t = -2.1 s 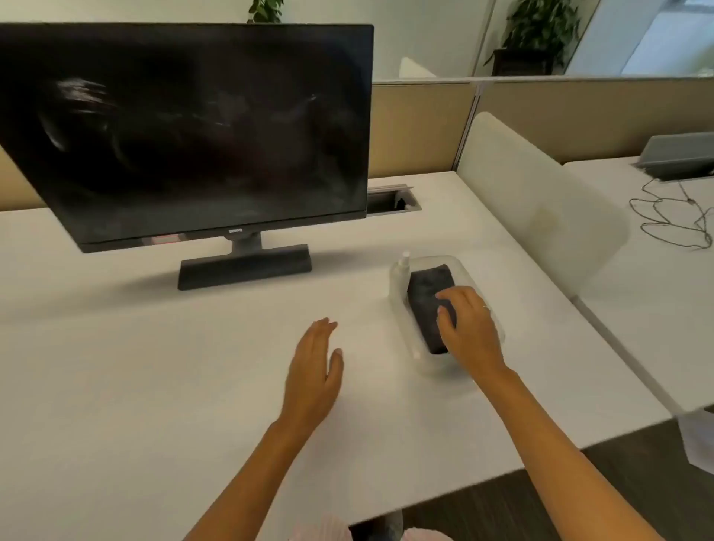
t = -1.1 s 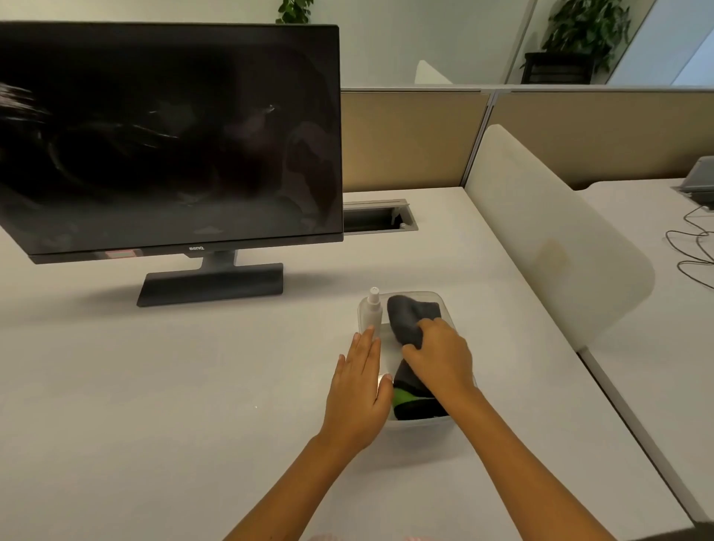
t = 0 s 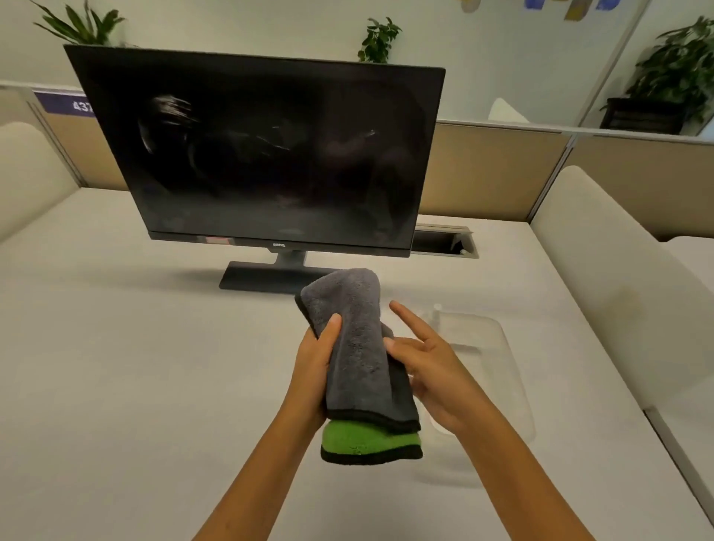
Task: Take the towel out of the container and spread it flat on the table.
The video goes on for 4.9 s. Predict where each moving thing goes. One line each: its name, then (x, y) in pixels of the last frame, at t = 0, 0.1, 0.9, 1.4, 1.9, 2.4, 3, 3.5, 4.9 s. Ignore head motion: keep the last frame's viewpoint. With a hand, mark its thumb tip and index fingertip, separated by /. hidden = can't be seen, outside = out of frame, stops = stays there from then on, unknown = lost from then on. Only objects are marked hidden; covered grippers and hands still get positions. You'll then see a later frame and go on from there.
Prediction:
gray and green towel: (359, 366) (340, 378) (269, 398) (265, 397) (264, 395) (265, 400) (273, 400) (259, 393) (251, 386)
left hand: (337, 318)/(345, 321) (308, 328)/(308, 324) (253, 403)/(254, 367) (244, 436)/(255, 392) (227, 414)/(233, 421) (216, 373)/(219, 363) (233, 396)/(210, 402) (239, 385)/(236, 390) (241, 347)/(242, 335)
right hand: (377, 339)/(376, 309) (365, 354)/(359, 326) (283, 400)/(296, 374) (259, 413)/(296, 377) (308, 432)/(304, 416) (252, 423)/(264, 410) (256, 387)/(264, 370) (228, 396)/(238, 382) (284, 326)/(289, 306)

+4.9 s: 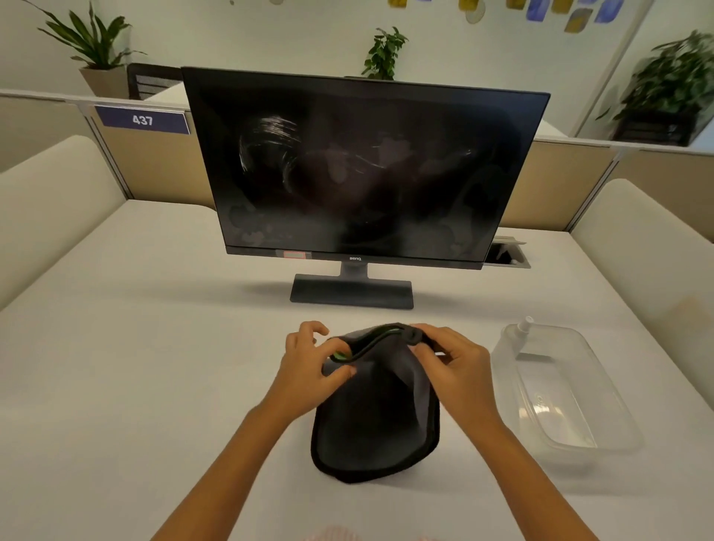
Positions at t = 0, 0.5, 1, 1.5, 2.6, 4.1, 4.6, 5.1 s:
gray and green towel: (376, 404) (391, 305) (384, 241) (408, 243) (365, 406) (368, 408) (372, 405) (410, 398)
left hand: (353, 365)/(351, 353) (355, 210)/(346, 206) (404, 125)/(397, 91) (372, 274)/(371, 260) (284, 352)/(283, 336) (278, 401)/(257, 380) (299, 381)/(294, 386) (436, 440)/(441, 402)
right hand: (414, 344)/(415, 325) (477, 227)/(481, 225) (420, 163)/(425, 116) (419, 120)/(411, 110) (453, 348)/(453, 348) (414, 399)/(442, 378) (404, 414)/(417, 385) (420, 395)/(426, 384)

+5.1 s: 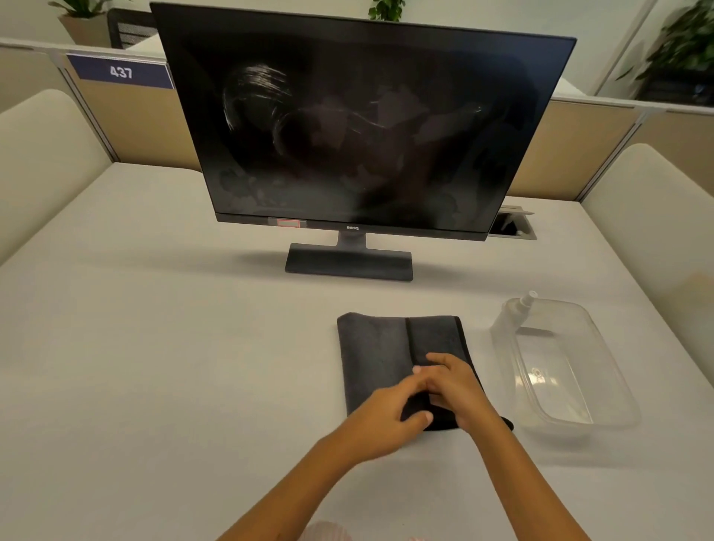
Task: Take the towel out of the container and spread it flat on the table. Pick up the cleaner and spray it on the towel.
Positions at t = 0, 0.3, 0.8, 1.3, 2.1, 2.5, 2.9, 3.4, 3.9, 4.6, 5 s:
gray and green towel: (405, 370) (406, 371) (418, 370) (423, 368) (420, 371) (412, 381) stops
small white spray bottle: (514, 315) (514, 315) (514, 315) (514, 315) (514, 315) (514, 315) (519, 314) (546, 306) (475, 348) (463, 356) (463, 357)
left hand: (430, 413)/(437, 376) (378, 391)/(395, 389) (391, 377)/(390, 349) (420, 391)/(395, 343) (407, 349)/(384, 314) (405, 396)/(384, 358) (407, 400)/(384, 379) (403, 407)/(387, 383) (399, 423)/(384, 382) stops
right hand: (415, 368)/(422, 356) (390, 377)/(401, 345) (459, 369)/(454, 344) (461, 372)/(466, 347) (418, 369)/(447, 340) (458, 360)/(457, 347) (519, 305)/(539, 293) (553, 289)/(555, 286) (490, 310)/(469, 307) (472, 319)/(451, 326) (471, 325)/(445, 323)

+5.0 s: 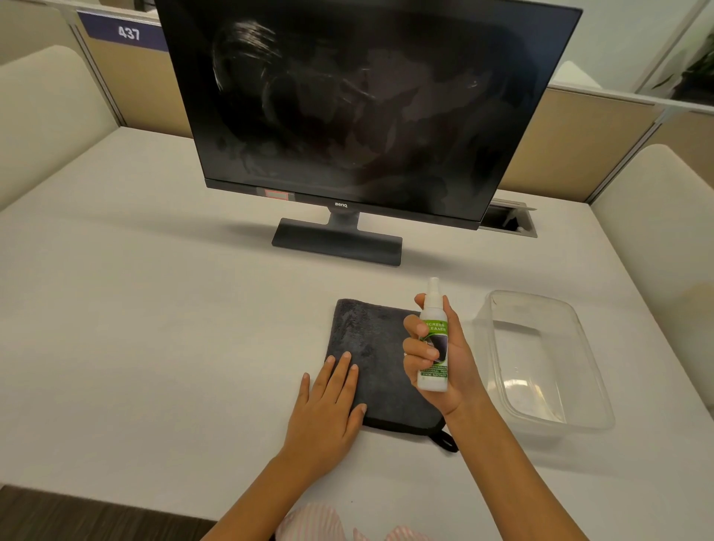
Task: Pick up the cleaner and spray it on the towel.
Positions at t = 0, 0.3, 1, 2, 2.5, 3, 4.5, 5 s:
small white spray bottle: (433, 340) (432, 344) (432, 350) (380, 339) (374, 329) (376, 329) (385, 340) (442, 319)
left hand: (362, 402)/(354, 362) (362, 401)/(354, 362) (362, 402)/(354, 364) (361, 403)/(352, 368) (361, 403)/(352, 369) (360, 406)/(350, 374) (360, 408)/(344, 376) (353, 386)/(342, 361)
right hand: (441, 306)/(414, 302) (448, 305)/(411, 295) (441, 308)/(414, 290) (379, 341)/(366, 308) (372, 337)/(358, 302) (373, 334)/(363, 301) (379, 344)/(375, 307) (429, 309)/(434, 304)

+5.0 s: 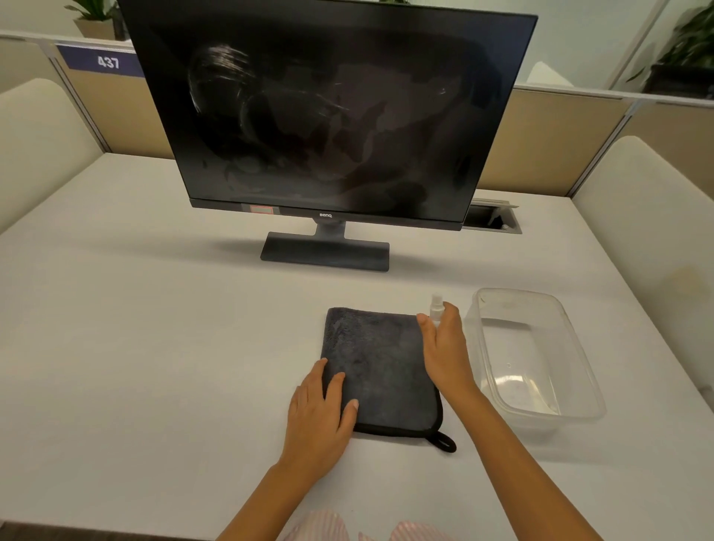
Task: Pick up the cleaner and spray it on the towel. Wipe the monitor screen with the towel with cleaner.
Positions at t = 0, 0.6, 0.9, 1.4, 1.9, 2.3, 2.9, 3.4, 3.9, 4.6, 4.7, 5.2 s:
gray and green towel: (379, 370) (382, 370) (377, 369) (327, 347) (200, 298) (138, 276) (183, 163) (253, 71) (255, 83) (246, 75) (219, 53) (217, 126)
small white spray bottle: (437, 320) (437, 286) stops
left hand: (351, 392)/(340, 367) (339, 354)/(324, 361) (339, 345)/(329, 355) (309, 307)/(302, 323) (201, 257)/(199, 270) (165, 221)/(165, 229) (141, 91)/(147, 84) (155, 64)/(183, 87) (147, 64)/(187, 92) (150, 67)/(193, 94) (138, 62)/(191, 82) (118, 53)/(179, 77)
right hand: (423, 311)/(429, 305) (436, 270)/(441, 269) (433, 269)/(444, 263) (370, 270)/(386, 254) (256, 272)/(257, 279) (182, 256)/(196, 261) (212, 127)/(216, 122) (222, 36)/(243, 24) (226, 91)/(229, 30) (217, 74)/(215, 11) (191, 58)/outside (198, 148)/(182, 102)

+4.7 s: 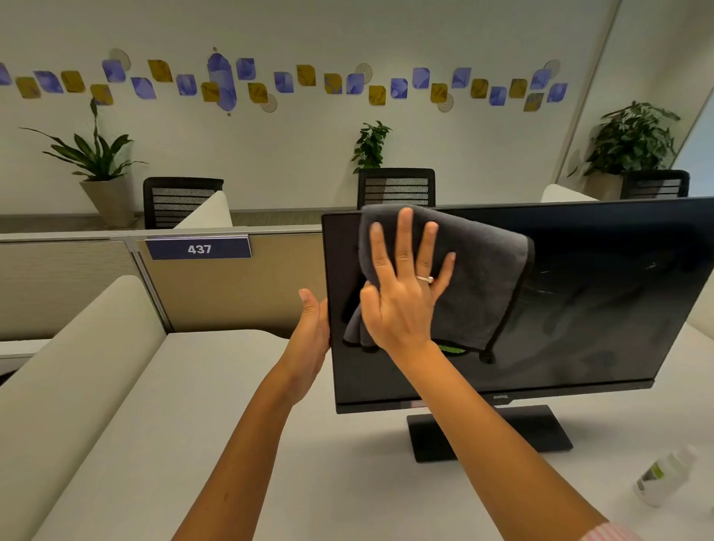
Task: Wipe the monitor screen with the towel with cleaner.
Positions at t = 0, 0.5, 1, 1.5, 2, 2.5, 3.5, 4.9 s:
gray and green towel: (441, 281) (409, 346) (393, 301) (393, 327) (398, 369) (401, 289) (560, 279) (616, 269)
left hand: (310, 290)/(345, 290) (306, 291)/(352, 295) (296, 288)/(351, 294) (292, 291)/(346, 292) (302, 295)/(350, 300) (307, 291)/(349, 294) (327, 294)/(318, 304) (537, 200)/(511, 199)
right hand: (374, 277)/(381, 222) (355, 360)/(347, 317) (329, 291)/(333, 234) (329, 325)/(333, 274) (347, 363)/(344, 318) (348, 274)/(345, 222) (496, 260)/(513, 210) (547, 255)/(559, 212)

